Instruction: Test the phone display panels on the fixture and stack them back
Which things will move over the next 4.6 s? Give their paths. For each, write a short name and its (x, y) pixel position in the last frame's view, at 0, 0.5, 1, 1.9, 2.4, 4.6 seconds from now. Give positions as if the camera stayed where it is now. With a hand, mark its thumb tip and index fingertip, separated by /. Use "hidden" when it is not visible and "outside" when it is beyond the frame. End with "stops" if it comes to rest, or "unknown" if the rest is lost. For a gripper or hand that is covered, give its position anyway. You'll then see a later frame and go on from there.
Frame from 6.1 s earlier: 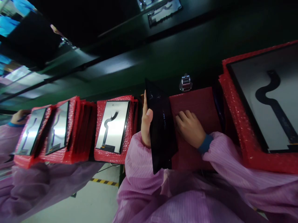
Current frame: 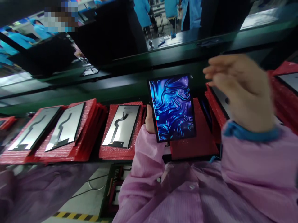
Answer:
left hand: (148, 103)/(166, 98) (150, 103)/(168, 101) (151, 105)/(168, 101) (153, 104)/(173, 102) (155, 104)/(174, 105) (154, 104)/(170, 100)

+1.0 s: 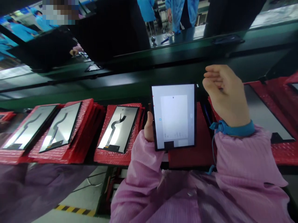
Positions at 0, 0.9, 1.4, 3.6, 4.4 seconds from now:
left hand: (149, 110)/(168, 107) (151, 109)/(173, 107) (154, 109)/(175, 110) (153, 109)/(170, 105) (159, 109)/(175, 109)
right hand: (204, 82)/(200, 72) (187, 135)/(179, 129) (194, 127)/(186, 118) (200, 111)/(195, 95) (182, 113)/(181, 100)

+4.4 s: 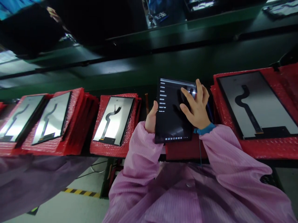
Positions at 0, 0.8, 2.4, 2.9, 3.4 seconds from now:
display panel with black bezel: (175, 111) (173, 110) (172, 110) (170, 110) (166, 109)
left hand: (156, 100)/(174, 99) (153, 100)/(169, 99) (151, 98)/(170, 98) (148, 98)/(170, 97) (143, 99)/(167, 96)
right hand: (181, 105)/(181, 90) (202, 97)/(208, 79) unknown

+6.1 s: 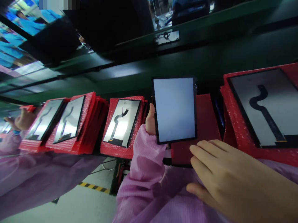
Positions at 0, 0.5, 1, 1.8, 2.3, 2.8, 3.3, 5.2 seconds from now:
right hand: (184, 177)/(197, 171) (184, 174)/(200, 173) (186, 157)/(198, 162) (183, 113)/(185, 92) (171, 127)/(176, 95) (180, 124)/(175, 113) (187, 179)/(184, 150) (176, 91)/(179, 103)

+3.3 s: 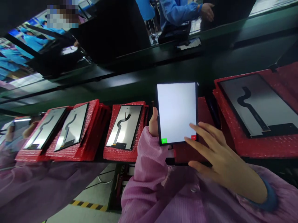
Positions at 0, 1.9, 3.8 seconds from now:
clear protective film: hidden (184, 104) (208, 113)
left hand: (154, 106)/(177, 106) (153, 107)/(169, 101) (153, 108)/(169, 104)
right hand: (192, 167)/(187, 142) (178, 91)/(180, 100) (211, 81)/(204, 87)

